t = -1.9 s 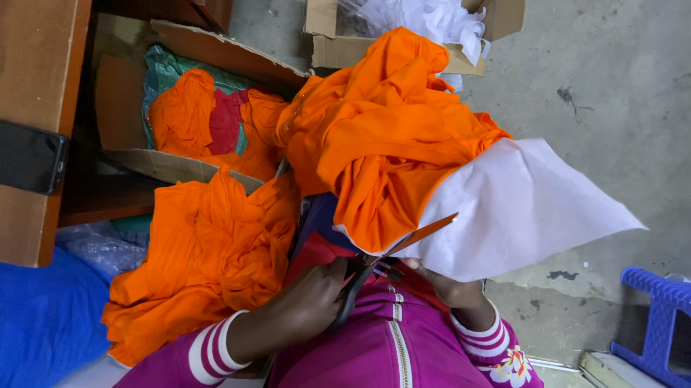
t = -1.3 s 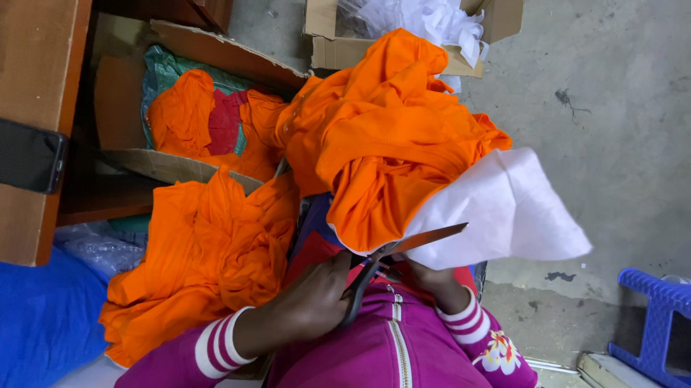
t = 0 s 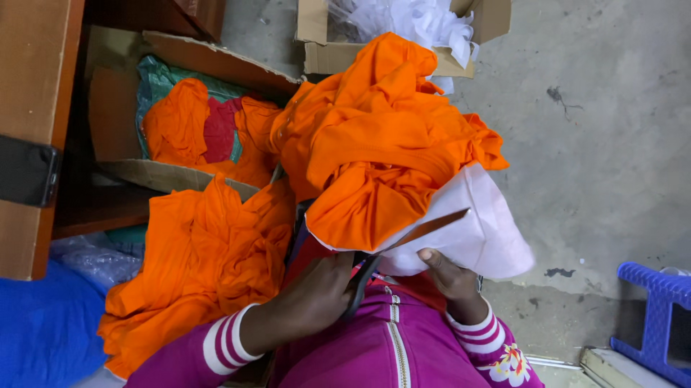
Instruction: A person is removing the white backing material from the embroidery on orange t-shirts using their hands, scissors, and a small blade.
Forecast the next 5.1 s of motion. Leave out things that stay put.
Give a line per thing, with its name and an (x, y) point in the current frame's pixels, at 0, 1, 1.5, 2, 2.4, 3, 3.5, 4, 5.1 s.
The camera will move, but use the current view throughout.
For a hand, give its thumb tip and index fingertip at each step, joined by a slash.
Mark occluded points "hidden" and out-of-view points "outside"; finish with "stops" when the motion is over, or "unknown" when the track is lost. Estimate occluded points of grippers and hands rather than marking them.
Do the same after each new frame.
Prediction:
black-handled scissors: (373, 255) (404, 117) (359, 116) (302, 108) (291, 182) (291, 141) (297, 166) (271, 184) (323, 77)
orange embroidered t-shirt: (367, 207) (416, 190) (412, 141) (396, 154) (376, 177) (383, 196) (370, 207) (361, 210) (382, 189)
large white backing piece: (473, 228) (475, 201) outside (419, 13) stops
left hand: (365, 291)/(364, 269) (405, 179)/(389, 142) (388, 150)/(379, 147) (341, 156)/(339, 150) (327, 225)/(324, 224) (337, 183)/(323, 171) (319, 222)/(323, 219) (304, 248)/(311, 232) (344, 124)/(330, 120)
right hand: (426, 255)/(448, 217) (488, 172)/(500, 157) (457, 22)/(462, 22) (456, 53)/(446, 63) (411, 185)/(402, 151) (379, 240)/(377, 245) (370, 264)/(378, 246) (387, 236)/(389, 244) (387, 235)/(402, 204)

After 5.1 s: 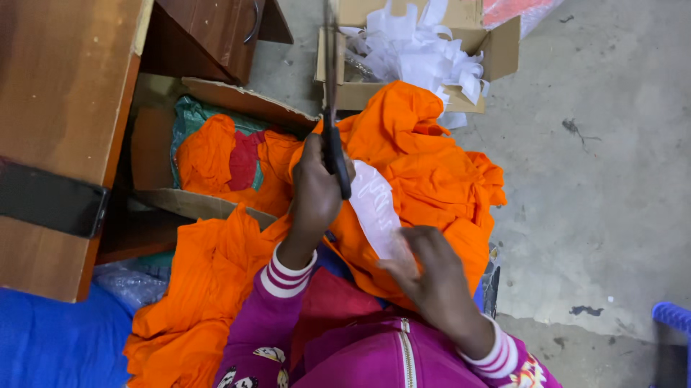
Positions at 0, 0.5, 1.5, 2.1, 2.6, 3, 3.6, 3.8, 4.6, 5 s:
black-handled scissors: (329, 127) (330, 148) (398, 84) (409, 96) (368, 231) (381, 186) (371, 274) (376, 272) (340, 208) (381, 193)
orange embroidered t-shirt: (383, 226) (382, 230) (381, 221) (391, 220) (386, 207) (398, 193) (378, 200) (376, 203) (379, 209) (398, 209)
small white backing scrap: hidden hidden hidden hidden hidden hidden (412, 207) (398, 235) hidden hidden
left hand: (349, 167)/(336, 164) (349, 203)/(344, 180) (395, 103)/(394, 112) (438, 130)/(420, 119) (395, 275)/(394, 261) (399, 233)/(395, 224) (363, 324)/(349, 320) (373, 317)/(371, 306) (359, 249)/(347, 236) (387, 219)/(377, 209)
right hand: (388, 269)/(402, 240) (409, 247)/(404, 254) (424, 265)/(411, 264) (422, 236)/(411, 240) (423, 211)/(419, 232) (420, 223)/(410, 211) (429, 219)/(423, 224) (407, 249)/(399, 243) (397, 270)/(414, 288) (421, 217)/(411, 224)

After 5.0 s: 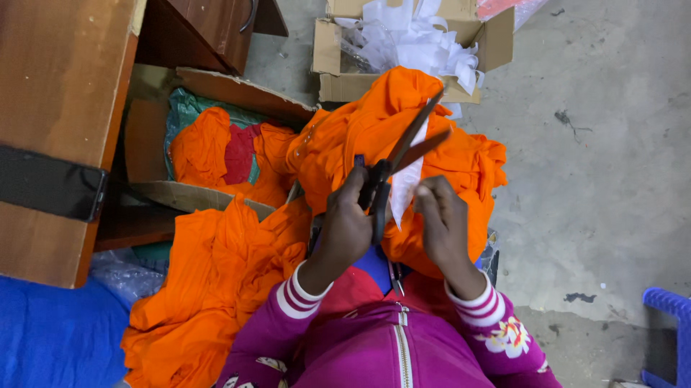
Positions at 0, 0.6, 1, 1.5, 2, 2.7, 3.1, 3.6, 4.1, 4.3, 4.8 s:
black-handled scissors: (387, 169) (415, 203) (383, 190) (390, 165) (150, 297) (370, 285) (393, 276) (392, 286) stops
pink thread snips: (396, 280) (396, 280) (396, 280) (396, 280) (396, 280) (396, 280) (396, 280) (374, 245) (349, 204) (379, 188) (364, 146)
orange embroidered t-shirt: (405, 183) (384, 178) (398, 183) (398, 181) (296, 257) (201, 307) stops
orange embroidered t-shirt: (459, 156) (459, 156) (459, 156) (459, 156) (459, 156) (459, 156) (459, 156) (459, 156) (459, 156) (459, 156) (412, 128)
small white backing scrap: hidden hidden hidden hidden hidden hidden hidden hidden (436, 216) (443, 69) hidden
left hand: (392, 196)/(381, 187) (399, 241)/(390, 228) (392, 232)/(383, 224) (406, 204)/(380, 178) (187, 317)/(173, 286) (351, 304)/(355, 286) (363, 285)/(364, 278) (400, 255)/(404, 258) (334, 228)/(339, 228) (365, 218)/(363, 226) (358, 179)/(349, 189)
right hand: (426, 192)/(416, 201) (402, 155)/(410, 178) (437, 153)/(431, 163) (420, 161)/(416, 176) (455, 172)/(450, 192) (440, 198)/(436, 207) (421, 238)/(416, 239) (410, 247)/(402, 250) (441, 202)/(417, 209) (463, 80)/(449, 59) (416, 170)/(421, 175)

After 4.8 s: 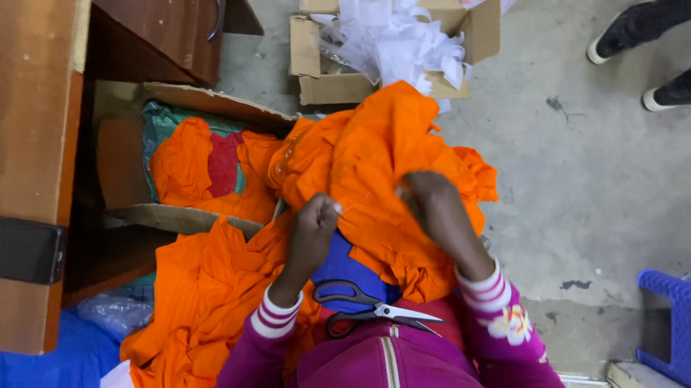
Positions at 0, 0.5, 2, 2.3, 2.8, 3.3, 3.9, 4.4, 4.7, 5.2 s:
pink thread snips: (333, 208) (319, 255) (389, 255) (388, 250) (411, 232) (417, 201) (416, 188) (414, 180) stops
orange embroidered t-shirt: (389, 172) (401, 204) (407, 218) (404, 217) (399, 206) stops
left hand: (339, 212)/(330, 222) (355, 230)/(349, 237) (392, 248)/(398, 230) (389, 256)/(391, 221) (409, 254)/(420, 226) (404, 242)/(404, 217) (405, 240)/(405, 214) (411, 235)/(413, 211) stops
right hand: (400, 198)/(406, 202) (371, 321)/(362, 312) (418, 244)/(425, 250) (434, 273)/(431, 238) (439, 240)/(431, 222) (451, 250)/(441, 221) (453, 248)/(443, 218) (456, 250)/(440, 226) stops

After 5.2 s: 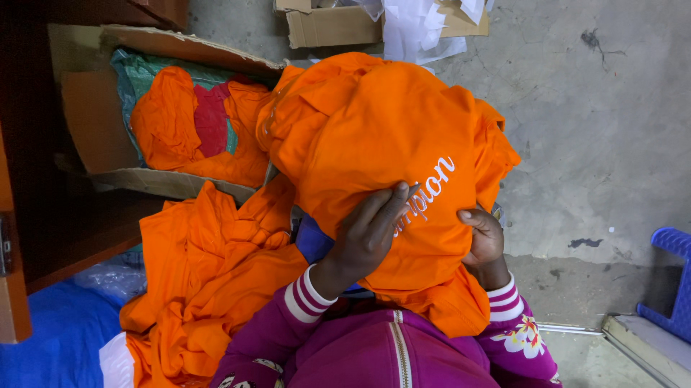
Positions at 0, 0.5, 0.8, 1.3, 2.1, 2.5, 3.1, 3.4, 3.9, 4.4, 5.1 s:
pink thread snips: (411, 192) (380, 182) (367, 206) (280, 193) (279, 174) hidden hidden hidden hidden (394, 201) (364, 207)
orange embroidered t-shirt: (402, 172) (404, 179) (406, 176) (400, 176) (346, 45) (362, 136) (359, 119) (352, 127) (383, 149) (375, 149) (397, 172)
left hand: (408, 210)/(411, 186) (382, 201)/(377, 174) (370, 223)/(367, 198) (280, 185)/(290, 175) (287, 185)/(303, 148) (425, 271)/(454, 264) (378, 225)/(380, 186) (371, 203)/(375, 193) (333, 181)/(349, 151) (385, 213)/(398, 173) (374, 208)/(389, 203)
right hand: (463, 221)/(445, 192) (425, 262)/(422, 217) (457, 227)/(444, 197) (455, 226)/(455, 184) (403, 105)/(408, 84) (433, 240)/(444, 178) (455, 153)/(449, 129) (439, 168)/(384, 163) (411, 180)/(422, 147) (424, 170)/(416, 148) (498, 128)/(513, 75)

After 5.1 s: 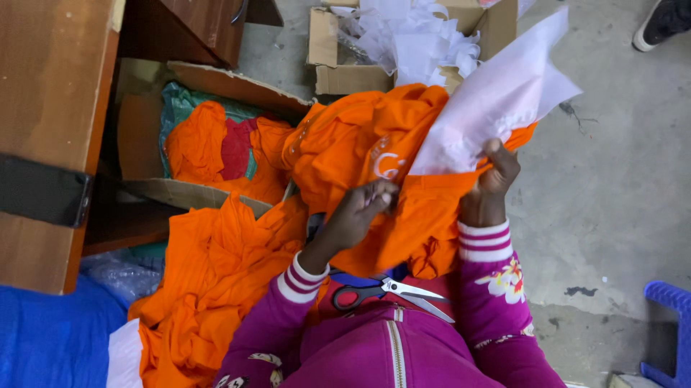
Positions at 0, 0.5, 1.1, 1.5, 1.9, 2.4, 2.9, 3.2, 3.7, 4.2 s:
pink thread snips: (383, 200) (412, 215) (361, 209) (297, 216) (298, 176) (303, 166) (336, 143) (333, 141) (414, 259) (388, 278)
orange embroidered t-shirt: (410, 178) (379, 168) (387, 181) (394, 207) (404, 215) (400, 197) (400, 187) (391, 195) (384, 178) (377, 181)
left hand: (391, 201)/(404, 199) (404, 210)/(421, 190) (369, 192)/(371, 176) (316, 196)/(308, 186) (321, 170)/(318, 175) (316, 153)/(319, 150) (346, 138)/(343, 139) (346, 131)/(341, 131) (418, 270)/(423, 253) (365, 301)/(366, 279)
right hand: (491, 147)/(501, 110) (461, 145)/(448, 125) (480, 160)/(458, 142) (456, 183)/(478, 170) (512, 175)/(498, 136) (582, 106)/(571, 122) (490, 131)/(492, 134) (432, 163)/(442, 141) (419, 153)/(417, 165) (421, 155)/(410, 170)

